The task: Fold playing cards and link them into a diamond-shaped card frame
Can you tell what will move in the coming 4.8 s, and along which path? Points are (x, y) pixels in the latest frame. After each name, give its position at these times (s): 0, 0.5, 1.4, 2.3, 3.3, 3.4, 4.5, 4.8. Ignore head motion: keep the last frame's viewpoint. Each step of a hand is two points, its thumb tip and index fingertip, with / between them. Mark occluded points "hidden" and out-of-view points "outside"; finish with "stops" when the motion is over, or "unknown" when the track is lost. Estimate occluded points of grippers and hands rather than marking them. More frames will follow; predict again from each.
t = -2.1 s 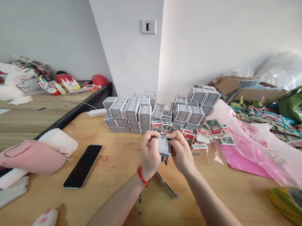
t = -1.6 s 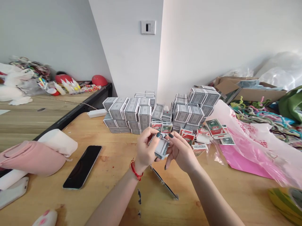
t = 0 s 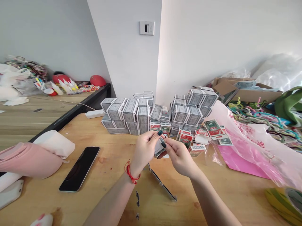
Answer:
folded playing card piece: (159, 148) (161, 143) (160, 147) (165, 144) (165, 142) (164, 140) (167, 137) (166, 136)
left hand: (161, 133)/(164, 139) (162, 137)/(161, 141) (160, 133)/(162, 138) (161, 136)/(161, 149) (158, 133)/(151, 148) (155, 131)/(151, 146) (166, 137)/(163, 136) (162, 137)/(162, 141)
right hand: (163, 144)/(159, 151) (161, 143)/(155, 145) (162, 143)/(164, 157) (171, 135)/(169, 150) (174, 135)/(174, 142) (173, 135)/(173, 142) (174, 134)/(175, 142) (170, 137)/(169, 136)

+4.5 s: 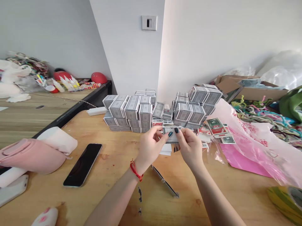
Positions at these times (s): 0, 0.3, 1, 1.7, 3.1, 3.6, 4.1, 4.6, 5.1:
folded playing card piece: (170, 134) (168, 133) (167, 137) (166, 130) (166, 135) stops
left hand: (169, 135)/(166, 134) (165, 134)/(165, 138) (161, 134)/(165, 129) (155, 132)/(156, 129) (166, 142)/(170, 127) (165, 143)/(170, 128) (163, 141)/(170, 127) (170, 145)/(172, 128) (165, 145)/(171, 129)
right hand: (177, 132)/(178, 140) (173, 134)/(172, 134) (173, 133)/(167, 134) (178, 129)/(175, 126) (174, 131)/(172, 125) (171, 132)/(170, 127) (169, 133)/(169, 128) (170, 134)/(170, 127) (168, 135)/(168, 129)

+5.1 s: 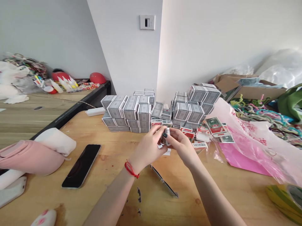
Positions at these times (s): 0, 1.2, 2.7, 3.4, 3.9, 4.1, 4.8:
folded playing card piece: (166, 136) (175, 134) (166, 134) (166, 137) (164, 135) stops
left hand: (163, 145)/(169, 129) (169, 146)/(170, 123) (164, 147)/(165, 130) (167, 148)/(165, 131) (164, 141)/(166, 127) (163, 140)/(165, 127) (161, 139)/(166, 127)
right hand: (166, 135)/(166, 129) (169, 138)/(178, 129) (168, 142)/(171, 124) (170, 144)/(170, 124) (170, 138)/(166, 125) (170, 138)/(165, 127) (171, 138)/(171, 148)

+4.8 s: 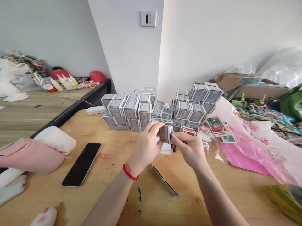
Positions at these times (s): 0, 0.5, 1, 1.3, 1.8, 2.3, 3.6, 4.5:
folded playing card piece: (166, 134) (168, 135) (167, 135) (164, 132) (165, 131) (163, 134) (176, 127) (178, 131)
chain of linked folded playing cards: (163, 179) (163, 179) (163, 179) (163, 179) (163, 179) (163, 179) (156, 171) (160, 160)
left hand: (162, 139)/(167, 126) (163, 140)/(167, 127) (161, 140)/(168, 128) (157, 138)/(165, 125) (158, 139)/(166, 126) (163, 134)/(163, 128) (152, 132)/(149, 139) (164, 158)/(169, 163)
right hand: (172, 137)/(172, 148) (176, 139)/(174, 147) (175, 137)/(169, 137) (170, 139)/(166, 131) (169, 141)/(165, 130) (167, 138)/(167, 136) (181, 132)/(180, 135) (184, 130)/(182, 128)

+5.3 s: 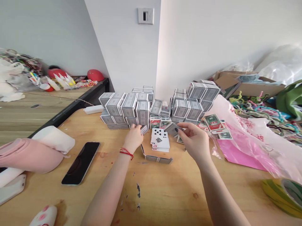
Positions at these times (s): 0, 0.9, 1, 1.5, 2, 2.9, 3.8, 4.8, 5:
folded playing card piece: (172, 129) (170, 129) (169, 131) (164, 148) (167, 145) (172, 151) (169, 152) (163, 153) (163, 154)
chain of linked folded playing cards: (147, 157) (143, 161) (144, 165) (146, 160) (147, 156) (148, 157) (144, 146) (137, 146) (137, 146)
left hand: (141, 134)/(142, 128) (142, 135)/(146, 131) (148, 144)/(151, 137) (151, 163)/(151, 163) (147, 154)/(147, 156) (144, 154)/(148, 154) (163, 164)/(164, 161) (158, 161)/(158, 161) (158, 161)/(158, 161)
right hand: (180, 130)/(178, 126) (176, 131)/(174, 128) (176, 132)/(175, 128) (170, 150)/(169, 149) (171, 149)/(170, 147) (173, 149)/(172, 145) (169, 154)/(170, 148) (166, 152)/(166, 146) (166, 152)/(165, 147)

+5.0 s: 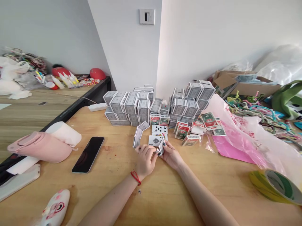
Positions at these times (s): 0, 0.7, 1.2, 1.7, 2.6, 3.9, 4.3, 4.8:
left hand: (157, 153)/(157, 154) (160, 155)/(160, 157) (161, 156)/(159, 159) (160, 156)/(159, 158) (161, 156)/(158, 158) (158, 152)/(157, 153) (158, 152)/(157, 154) (158, 157)/(158, 151)
right hand: (164, 145)/(163, 142) (165, 146)/(165, 145) (162, 149)/(164, 147) (160, 150)/(162, 148) (161, 152)/(162, 149) (166, 144)/(166, 145) (165, 145)/(166, 147) (164, 149)/(166, 144)

